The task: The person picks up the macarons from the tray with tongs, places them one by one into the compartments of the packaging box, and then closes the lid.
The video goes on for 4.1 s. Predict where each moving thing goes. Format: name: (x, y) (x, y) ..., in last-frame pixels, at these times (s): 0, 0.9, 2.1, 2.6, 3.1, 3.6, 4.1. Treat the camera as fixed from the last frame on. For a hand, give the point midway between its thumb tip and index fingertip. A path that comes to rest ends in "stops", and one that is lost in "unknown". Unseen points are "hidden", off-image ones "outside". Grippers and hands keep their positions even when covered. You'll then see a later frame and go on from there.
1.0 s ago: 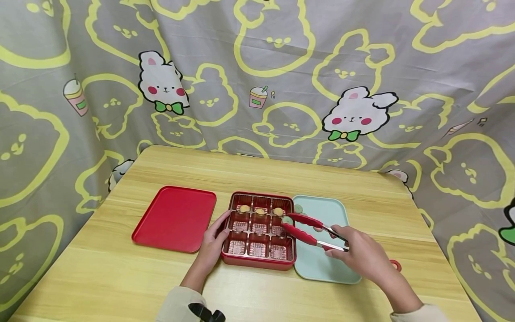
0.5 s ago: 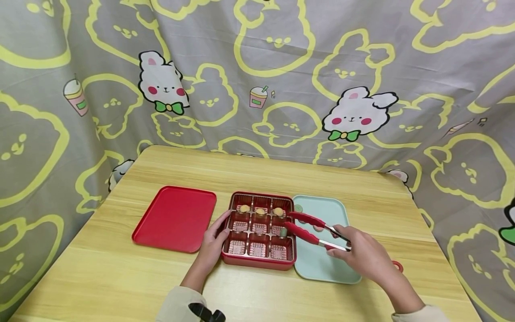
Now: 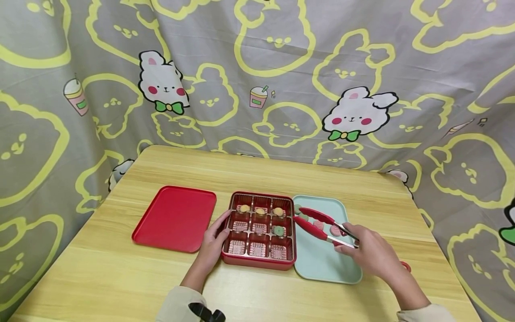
red and steel tongs: (343, 236) (344, 237) (341, 229) (340, 226) (331, 229) (319, 231) (306, 236)
green macaron: (303, 217) (303, 216) (304, 209) (300, 205) (290, 208) (278, 213) (264, 220)
right hand: (341, 239) (343, 239) (342, 233) (339, 230) (329, 231) (316, 233) (301, 240)

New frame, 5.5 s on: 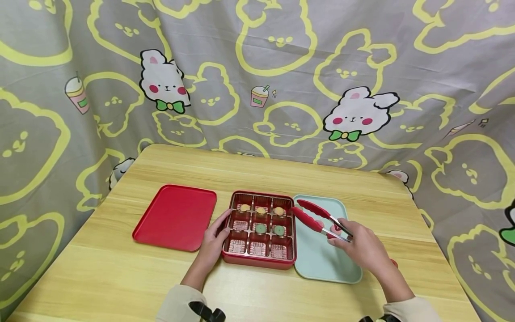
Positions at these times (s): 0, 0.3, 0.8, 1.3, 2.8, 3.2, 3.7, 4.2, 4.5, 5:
red and steel tongs: (339, 231) (341, 230) (337, 229) (335, 229) (308, 230) (295, 230) (288, 233) (295, 232) (302, 231) (320, 233)
green macaron: (300, 207) (300, 207) (300, 206) (299, 207) (266, 208) (252, 214) (245, 218) (242, 227) stops
right hand: (335, 232) (338, 232) (333, 232) (333, 230) (305, 229) (292, 232) (286, 233) (292, 232) (299, 231) (316, 234)

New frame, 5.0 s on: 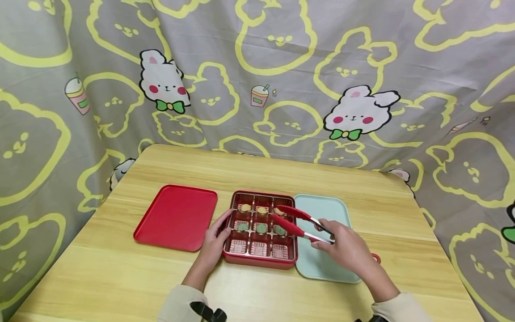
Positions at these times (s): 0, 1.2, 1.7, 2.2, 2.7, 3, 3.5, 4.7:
red and steel tongs: (320, 233) (367, 246) (373, 252) (373, 252) (373, 250) (368, 248) (356, 252) (331, 263)
pink macaron: (336, 229) (336, 229) (336, 229) (336, 226) (335, 223) (327, 221) (312, 225) (284, 241)
right hand: (317, 234) (362, 252) (371, 262) (369, 258) (370, 257) (361, 254) (351, 253) (328, 265)

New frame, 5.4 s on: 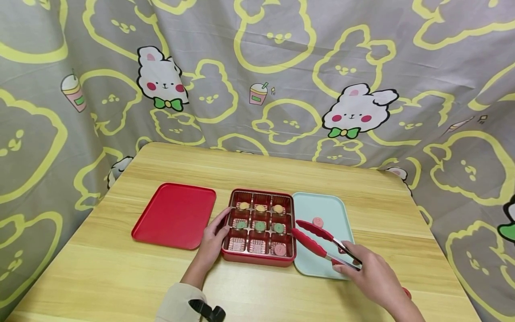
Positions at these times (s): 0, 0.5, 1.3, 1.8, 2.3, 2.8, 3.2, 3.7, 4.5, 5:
red and steel tongs: (343, 256) (350, 251) (352, 247) (352, 247) (351, 247) (349, 245) (342, 245) (321, 254) (311, 260) (311, 260)
pink macaron: (318, 222) (318, 222) (318, 222) (318, 221) (317, 220) (310, 217) (302, 216) (279, 228) (265, 237) (265, 237)
right hand: (339, 257) (347, 252) (353, 251) (351, 250) (350, 250) (346, 248) (338, 247) (317, 255) (305, 260) (305, 260)

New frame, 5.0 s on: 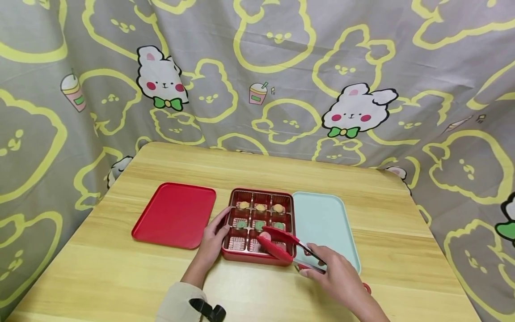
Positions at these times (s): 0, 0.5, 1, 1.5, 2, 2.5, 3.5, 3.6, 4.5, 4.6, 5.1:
red and steel tongs: (311, 259) (310, 259) (312, 258) (338, 245) (367, 239) (385, 246) (390, 247) stops
left hand: (229, 217) (229, 217) (229, 217) (229, 217) (229, 217) (229, 217) (229, 217) (229, 217) (229, 216) (228, 216) (215, 209)
right hand: (305, 259) (305, 259) (308, 258) (333, 245) (360, 243) (383, 244) (390, 246) (389, 248) (391, 246) (390, 241) (342, 215)

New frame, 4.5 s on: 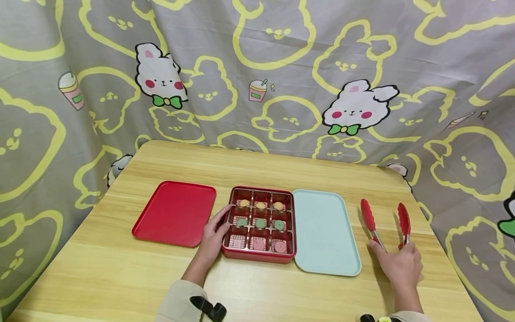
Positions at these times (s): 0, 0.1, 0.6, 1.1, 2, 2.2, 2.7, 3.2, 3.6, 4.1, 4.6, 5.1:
red square lid: (175, 213) (175, 213) (175, 213) (175, 213) (175, 213) (175, 213) (178, 212) (179, 212) (181, 212) (179, 209) (185, 199) (206, 185)
left hand: (229, 215) (228, 214) (215, 208) (171, 200) (129, 211) (130, 211) (133, 211) (136, 212) (140, 213) (137, 212) (142, 204) (167, 193)
right hand: (392, 243) (391, 239) (342, 213) (286, 205) (201, 222) (191, 229) (184, 238) (193, 239) (193, 239) (191, 230) (193, 214) (220, 196)

